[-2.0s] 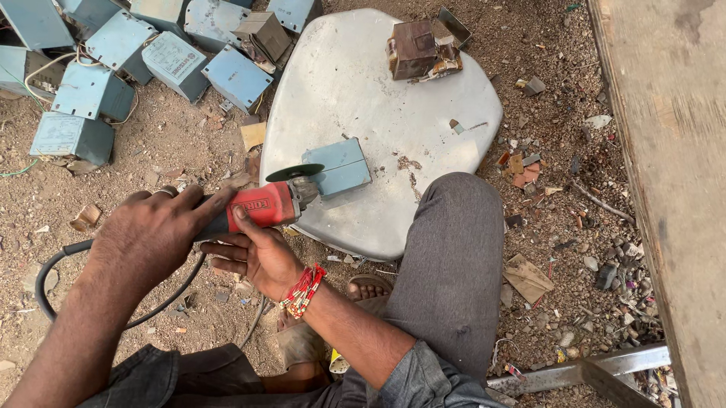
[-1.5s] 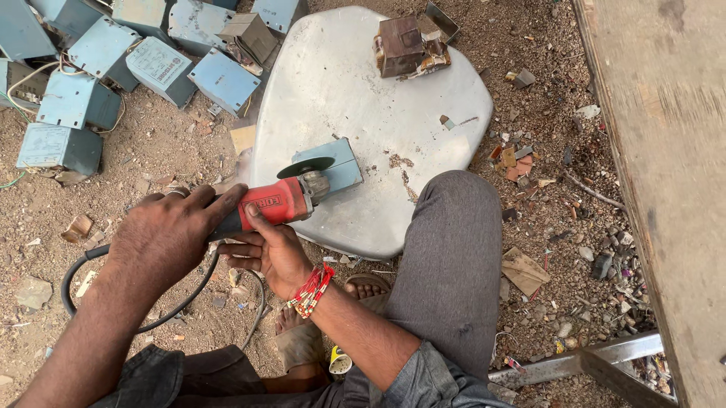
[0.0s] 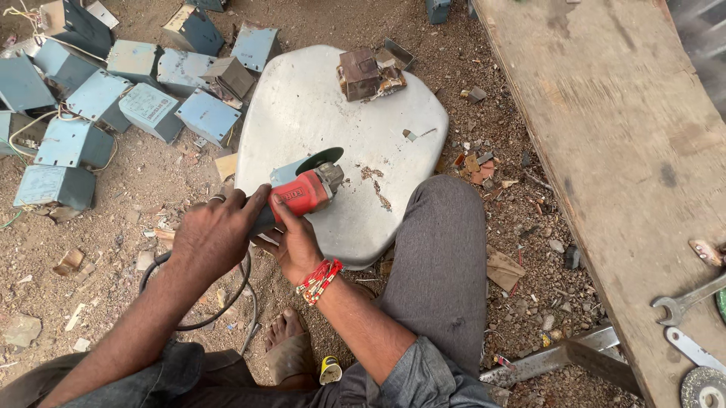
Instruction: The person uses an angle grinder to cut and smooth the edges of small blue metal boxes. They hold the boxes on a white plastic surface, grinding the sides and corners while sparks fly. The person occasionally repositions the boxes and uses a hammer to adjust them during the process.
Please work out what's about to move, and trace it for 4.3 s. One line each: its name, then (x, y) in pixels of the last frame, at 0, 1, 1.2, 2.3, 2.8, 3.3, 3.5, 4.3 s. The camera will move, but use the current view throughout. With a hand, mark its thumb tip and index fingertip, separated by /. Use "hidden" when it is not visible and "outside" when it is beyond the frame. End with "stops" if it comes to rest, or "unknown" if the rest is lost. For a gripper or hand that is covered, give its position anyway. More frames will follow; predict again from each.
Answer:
red and black angle grinder: (295, 195) (375, 210) (381, 208) (312, 183) (245, 192) (252, 193) (253, 194) (275, 190)
small blue metal box: (288, 175) (274, 176) (281, 173) (316, 168) stops
left hand: (244, 228)/(262, 184) (323, 196)/(304, 143) (326, 186)/(308, 140) (266, 256)/(262, 189) (181, 218)/(204, 170) (187, 224)/(212, 176) (187, 230)/(213, 177) (209, 225)/(234, 175)
right hand: (280, 200)/(266, 204) (368, 200)/(373, 197) (374, 196)/(377, 194) (296, 189)/(295, 179) (234, 192)/(214, 196) (239, 196)/(216, 206) (238, 197)/(215, 207) (260, 190)/(240, 199)

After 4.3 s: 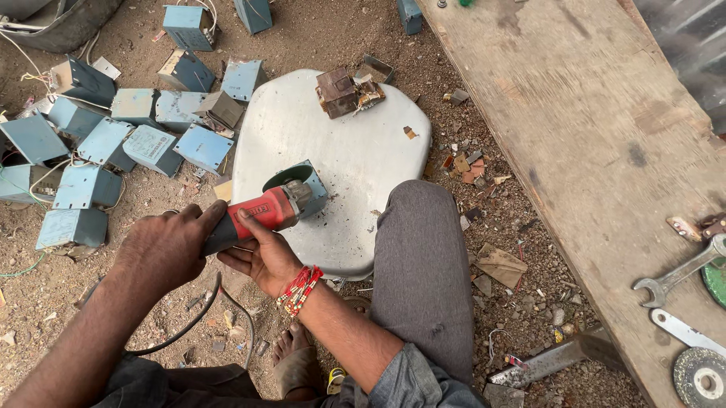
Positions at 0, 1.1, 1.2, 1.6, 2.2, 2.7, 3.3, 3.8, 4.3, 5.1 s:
red and black angle grinder: (260, 213) (268, 212) (270, 211) (274, 208) (282, 207) (285, 205) (220, 230) (239, 221) (248, 213) (275, 204)
left hand: (200, 253)/(219, 204) (210, 250)/(227, 203) (211, 252)/(228, 205) (217, 246)/(232, 204) (228, 240)/(240, 207) (226, 243)/(241, 203) (159, 279)/(178, 225) (175, 252)/(199, 208) (182, 258)/(211, 203) (213, 245)/(238, 193)
right hand: (245, 215)/(229, 226) (256, 211)/(241, 223) (258, 211)/(242, 223) (266, 207)/(249, 220) (276, 203)/(260, 216) (273, 205)/(257, 217) (208, 242)/(189, 250) (224, 228)/(204, 236) (234, 219)/(215, 228) (262, 208)/(242, 220)

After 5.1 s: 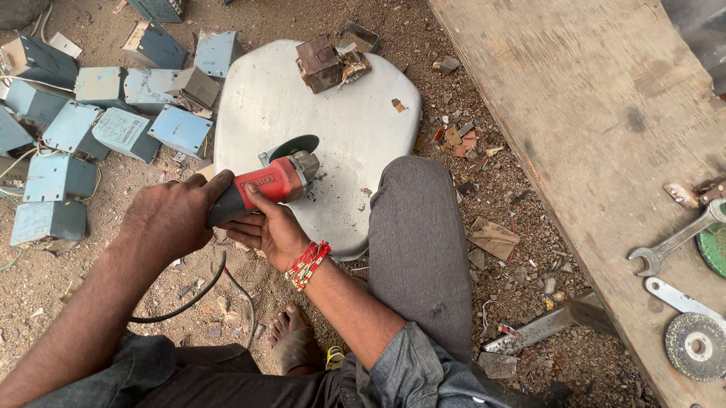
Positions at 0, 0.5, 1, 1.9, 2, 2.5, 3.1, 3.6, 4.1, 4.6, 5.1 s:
red and black angle grinder: (265, 184) (242, 196) (227, 205) (321, 191) (331, 191) (356, 184) (309, 187) (325, 203) (323, 174) (225, 156) (207, 194)
small blue metal box: (272, 158) (272, 158) (272, 158) (272, 158) (272, 158) (274, 162) (265, 143) (280, 143) (294, 143) (299, 147) (299, 147)
left hand: (203, 228)/(225, 173) (179, 243)/(200, 188) (165, 249)/(184, 194) (245, 202)/(218, 167) (271, 195)/(239, 148) (295, 190)/(271, 143) (224, 186)/(212, 176) (289, 186)/(253, 134) (288, 174)/(273, 124) (211, 213)/(185, 164) (162, 225)/(162, 183)
right hand: (252, 189)/(232, 202) (227, 201)/(208, 214) (211, 209)/(192, 224) (303, 190)/(313, 183) (314, 192)/(326, 187) (343, 181)/(350, 180) (293, 187)/(303, 183) (308, 198)/(323, 192) (304, 173)/(318, 168) (202, 171)/(209, 156) (194, 195)/(180, 203)

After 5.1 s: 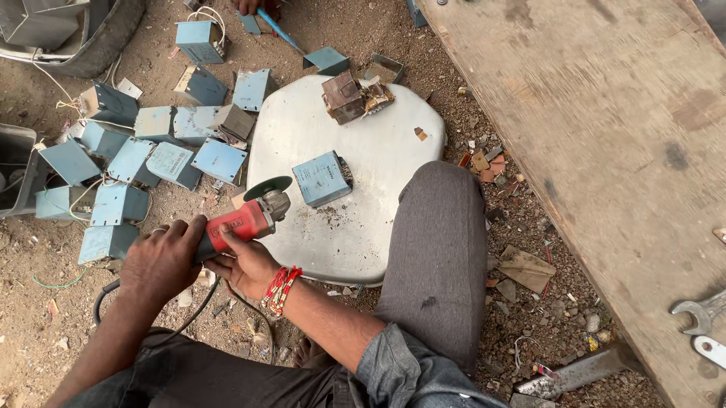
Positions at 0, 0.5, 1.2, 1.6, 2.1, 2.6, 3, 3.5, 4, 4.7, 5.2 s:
red and black angle grinder: (237, 227) (247, 219) (254, 214) (258, 210) (263, 207) (268, 203) (275, 201) (284, 197) (294, 196) (302, 192) (287, 197)
left hand: (196, 257)/(198, 218) (201, 238)/(210, 206) (209, 243)/(218, 204) (213, 237)/(225, 199) (221, 233)/(231, 196) (224, 233)/(235, 196) (230, 229)/(239, 198) (239, 222)/(250, 196) (249, 219)/(259, 193) (257, 215)/(268, 190) (249, 235)/(252, 194)
right hand: (225, 229)/(213, 235) (235, 221)/(222, 232) (243, 215)/(231, 226) (248, 212)/(237, 221) (252, 208)/(243, 216) (258, 206)/(250, 212) (264, 203)/(255, 209) (275, 199)/(266, 206) (284, 196)/(275, 204) (291, 191)/(281, 199) (273, 203)/(264, 206)

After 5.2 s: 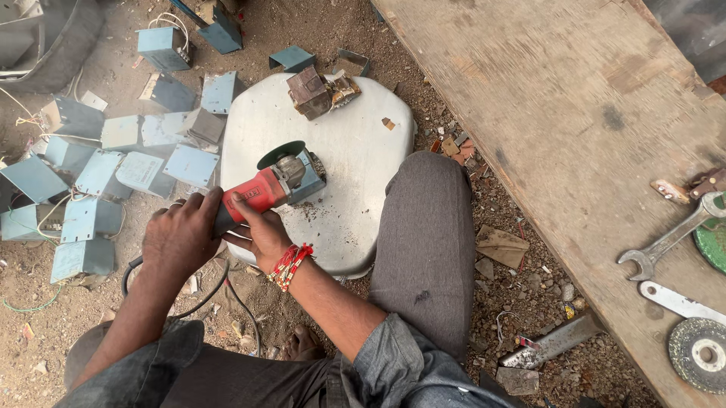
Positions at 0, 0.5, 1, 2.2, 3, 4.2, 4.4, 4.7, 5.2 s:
red and black angle grinder: (253, 194) (224, 204) (210, 219) (221, 211) (230, 228) stops
left hand: (215, 234)/(215, 192) (213, 270)/(185, 222) (207, 312)/(185, 272) (254, 238)/(228, 235) (163, 234)/(154, 258) (160, 238)/(150, 245) (109, 238)/(116, 245) (156, 246)/(148, 251) (74, 245)/(81, 254)
right hand: (238, 200)/(231, 204) (202, 216)/(211, 211) (210, 221)/(216, 216) (225, 323)/(245, 304) outside outside outside outside outside

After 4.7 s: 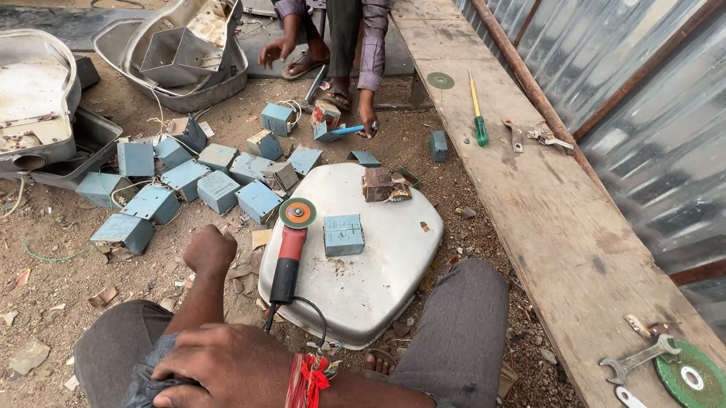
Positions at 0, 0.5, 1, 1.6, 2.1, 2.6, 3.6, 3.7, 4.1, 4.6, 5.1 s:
red and black angle grinder: (292, 247) (292, 247) (292, 247) (277, 235) (267, 219) (277, 191) (277, 191) (277, 191) (277, 191) (281, 226) (221, 221)
small blue metal box: (343, 235) (343, 235) (343, 235) (343, 235) (343, 235) (346, 229) (340, 129) stops
left hand: (226, 236)/(215, 238) (181, 208)/(177, 217) (183, 209)/(181, 218) (291, 264)/(269, 258) (293, 260)/(268, 246) (332, 239)/(339, 195) (316, 145)/(310, 131) (290, 142)/(283, 129) (234, 168)/(228, 165) (305, 251)/(278, 240) (245, 243)/(221, 245)
right hand: (160, 403)/(163, 379) (210, 390)/(208, 376) outside/(232, 383) (461, 211)/(494, 186) (463, 214)/(492, 179) (457, 209)/(491, 173) (461, 208)/(494, 173) (462, 209)/(494, 174) (462, 210)/(495, 174) (464, 214)/(497, 179) (476, 212)/(493, 182)

